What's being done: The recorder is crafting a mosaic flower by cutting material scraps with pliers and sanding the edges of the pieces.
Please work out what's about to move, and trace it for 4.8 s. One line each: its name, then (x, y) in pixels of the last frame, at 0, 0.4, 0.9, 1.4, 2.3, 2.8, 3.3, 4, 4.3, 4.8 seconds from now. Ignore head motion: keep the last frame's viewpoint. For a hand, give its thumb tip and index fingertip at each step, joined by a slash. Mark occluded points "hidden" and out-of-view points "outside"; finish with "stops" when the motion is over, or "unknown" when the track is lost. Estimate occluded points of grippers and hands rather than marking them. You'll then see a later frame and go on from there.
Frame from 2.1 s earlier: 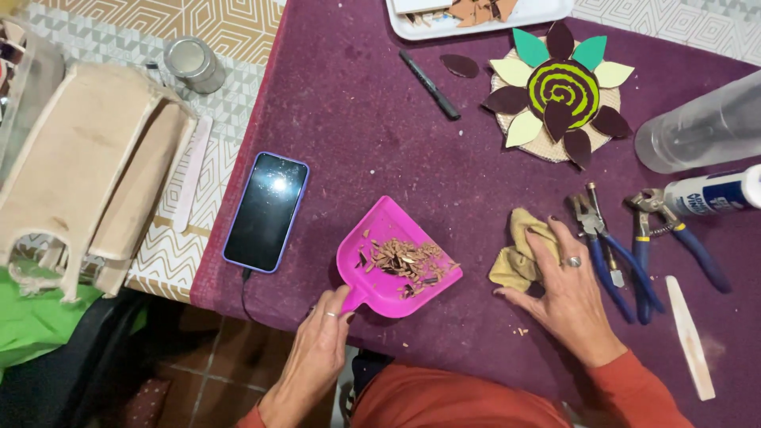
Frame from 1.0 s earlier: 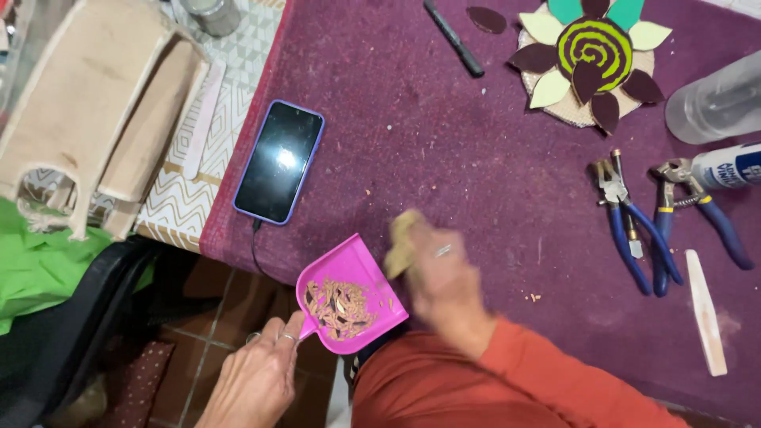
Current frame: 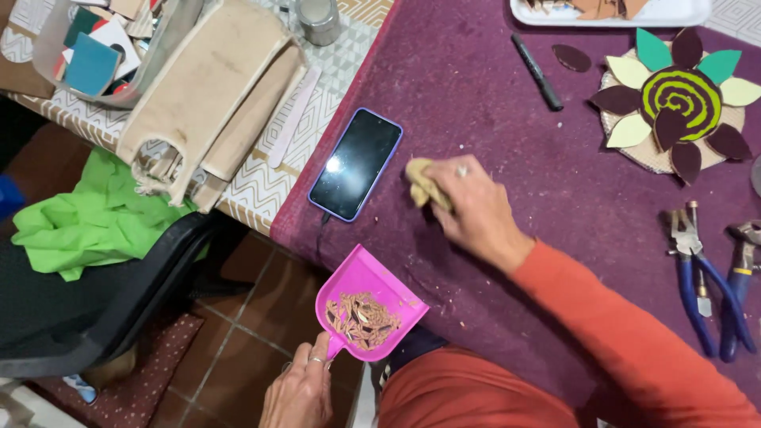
pink dustpan: (367, 308) (363, 307) (493, 335) (486, 337) (404, 313) (433, 186) (451, 20) (491, 15) stops
yellow cloth: (426, 184) (432, 310) (714, 329) (629, 312) (478, 282) (630, 261) outside outside outside outside
left hand: (324, 369)/(323, 327) (322, 372)/(322, 328) (426, 359)/(442, 325) (419, 359)/(437, 323) (342, 355)/(355, 317) (383, 240)/(384, 209) (433, 65)/(424, 58) (672, 202)/(678, 177) (713, 223)/(745, 197) (697, 225)/(752, 221)
right hand: (430, 201)/(420, 196) (439, 322)/(424, 304) (706, 332)/(722, 309) (623, 331)/(638, 300) (472, 295)/(477, 277) (631, 265)/(637, 234) outside outside outside outside

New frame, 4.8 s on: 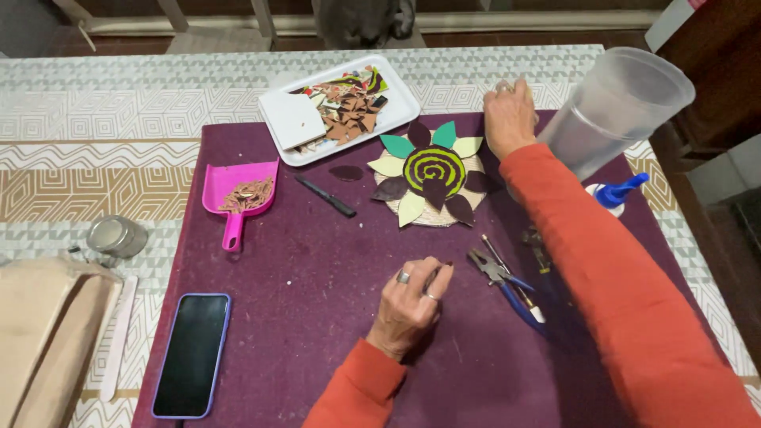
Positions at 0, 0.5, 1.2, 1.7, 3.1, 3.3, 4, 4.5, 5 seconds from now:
yellow cloth: (515, 166) (511, 118) stops
mosaic flower on round woven base: (433, 174) (433, 174) (432, 170) (431, 176) (378, 257) stops
dark brown petal tile: (434, 194) (434, 194) (434, 194) (434, 194) (434, 194) (434, 194) (377, 276) (373, 271) (355, 252)
blue-handled pliers: (504, 283) (504, 283) (504, 283) (504, 283) (504, 283) (504, 283) (504, 283) (498, 265) (512, 277)
left hand: (433, 279)/(449, 264) (372, 237)/(355, 204) (366, 179)/(342, 160) (364, 171)/(352, 172) (323, 251)/(320, 231) (339, 247)/(341, 227) (381, 287)/(364, 255) (387, 273)/(373, 258) (374, 252)/(358, 231)
right hand: (494, 108)/(496, 107) (478, 154)/(474, 124) (486, 161)/(497, 137) (486, 159)/(497, 143) (430, 288)/(435, 236) (430, 287)/(435, 239) (442, 280)/(440, 249) (514, 284)/(510, 266) (551, 313)/(564, 281)

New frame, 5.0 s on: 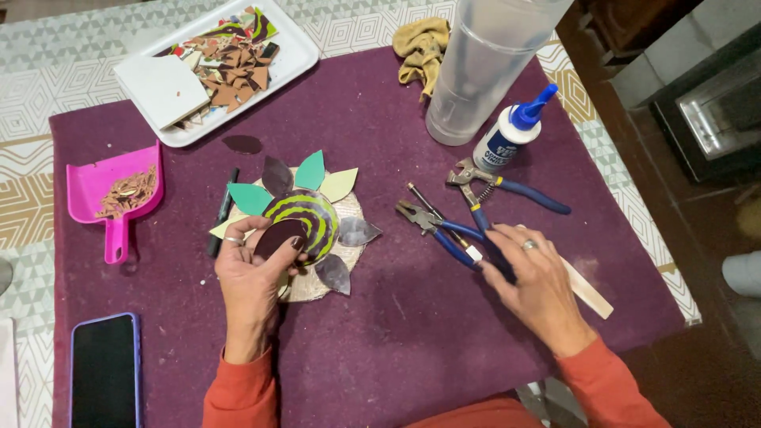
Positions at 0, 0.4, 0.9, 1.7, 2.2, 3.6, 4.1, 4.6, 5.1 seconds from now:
dark brown petal tile: (281, 239) (275, 241) (318, 232) (317, 231) (307, 223) (324, 212) stops
blue-handled pliers: (445, 233) (436, 241) (434, 264) stops
tile nippers with blue and yellow handles: (486, 193) (486, 193) (486, 193) (483, 203) (455, 190) (383, 235) (387, 232) stops
left hand: (292, 240)/(269, 220) (288, 241)/(259, 212) (306, 255)/(281, 230) (292, 259)/(284, 238) (285, 248)/(276, 227) (289, 231)/(287, 217) (291, 231)/(291, 218) stops
right hand: (486, 262)/(493, 227) (460, 295)/(479, 261) (519, 266)/(550, 195) (530, 252)/(529, 221) (490, 219)/(493, 198) (416, 252)/(394, 215) (417, 246)/(398, 217) (418, 246)/(400, 220) (423, 246)/(405, 217)

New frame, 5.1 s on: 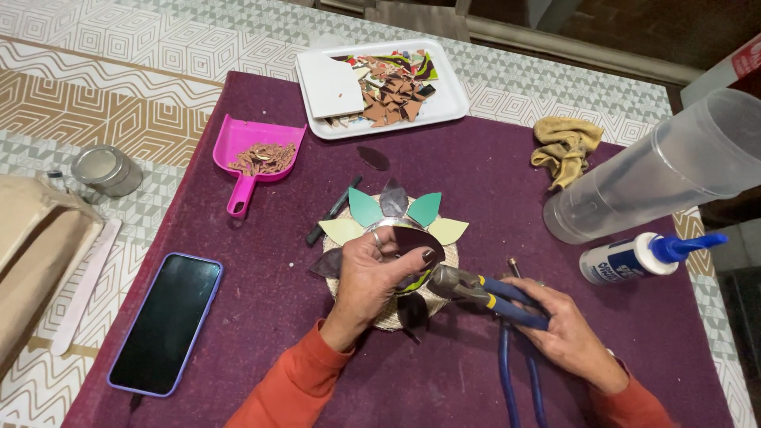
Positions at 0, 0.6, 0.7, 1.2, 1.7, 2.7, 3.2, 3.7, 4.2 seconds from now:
dark brown petal tile: (419, 244) (419, 243) (419, 244) (419, 245) (410, 242) (431, 230) (472, 296) (470, 332) (473, 334)
tile nippers with blue and yellow handles: (485, 291) (486, 290) (486, 291) (489, 295) (518, 254) (496, 236) stops
white sanding file: hidden hidden hidden hidden hidden (645, 379) (582, 335) (509, 325) (515, 323)
left hand: (425, 253)/(424, 237) (426, 254)/(424, 238) (425, 253)/(423, 237) (423, 256)/(423, 243) (418, 248)/(413, 229) (436, 241)/(430, 222) (464, 298)/(474, 294) (472, 344)/(485, 337) (475, 350)/(488, 344)
right hand: (510, 318)/(503, 283) (509, 319)/(502, 283) (509, 320)/(502, 283) (514, 321)/(505, 285) (525, 299)/(531, 267) (680, 376)/(680, 359) (609, 348)/(611, 324) (507, 305)/(502, 283) (523, 293)/(514, 276)

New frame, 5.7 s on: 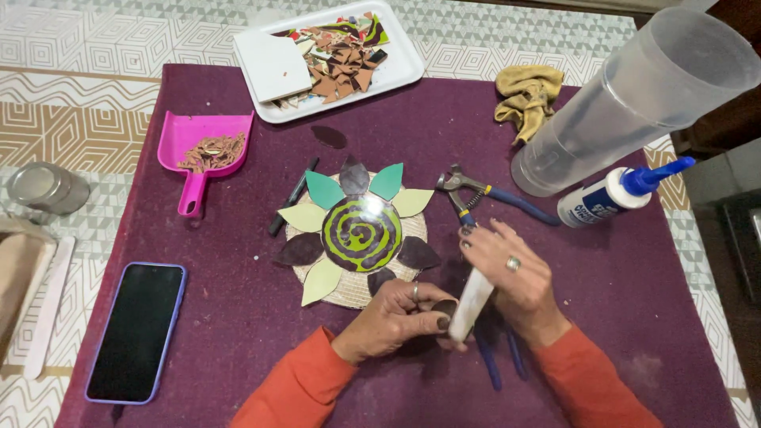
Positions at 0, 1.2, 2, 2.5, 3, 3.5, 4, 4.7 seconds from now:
dark brown petal tile: (445, 310) (434, 308) hidden hidden (433, 313) (435, 315) (443, 315) (430, 299)
white sanding file: (472, 302) (456, 310) (460, 305) (455, 299) (454, 305) (457, 312) (465, 280) (461, 287)
left hand: (445, 320)/(460, 309) (439, 317)/(454, 308) (472, 306)/(478, 287) (440, 322)/(443, 316) (437, 324)/(440, 314) (438, 324)/(442, 314) (438, 318)/(443, 308) (428, 308)/(430, 293)
right hand: (478, 268)/(465, 257) (474, 277)/(448, 256) (393, 310)/(383, 282) (465, 272)/(451, 253) (459, 274)/(446, 255) (458, 280)/(446, 264) (488, 251)/(465, 241) (471, 268)/(452, 247)

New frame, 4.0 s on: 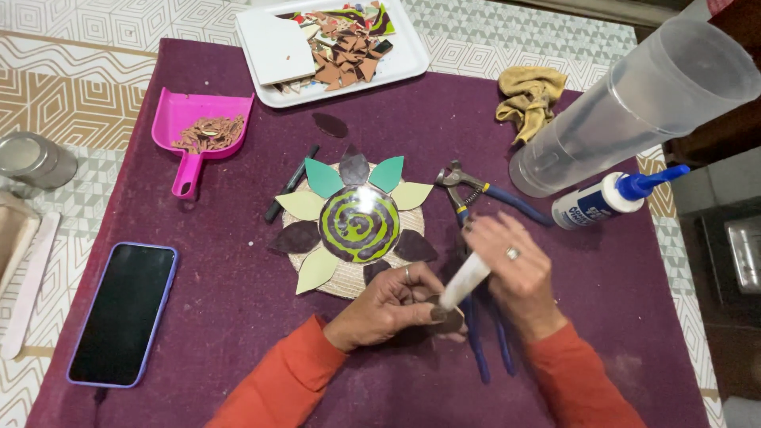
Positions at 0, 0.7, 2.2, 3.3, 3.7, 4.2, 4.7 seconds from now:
dark brown petal tile: (444, 311) (431, 295) (435, 310) (421, 273) (422, 267) (415, 253) (416, 266)
white sanding file: (466, 278) (462, 285) (458, 306) (472, 249) (452, 242) (437, 263) (436, 268)
left hand: (439, 315)/(444, 304) (429, 304)/(431, 289) (438, 316)/(443, 306) (421, 271)/(415, 256) (413, 267)/(399, 245) (410, 266)/(418, 249) (414, 280)/(424, 268)
right hand: (490, 250)/(469, 239) (472, 266)/(456, 244) (464, 273)/(454, 254) (489, 266)/(468, 242) (474, 275)/(455, 247) (466, 294)/(453, 268) (472, 295)/(458, 271)

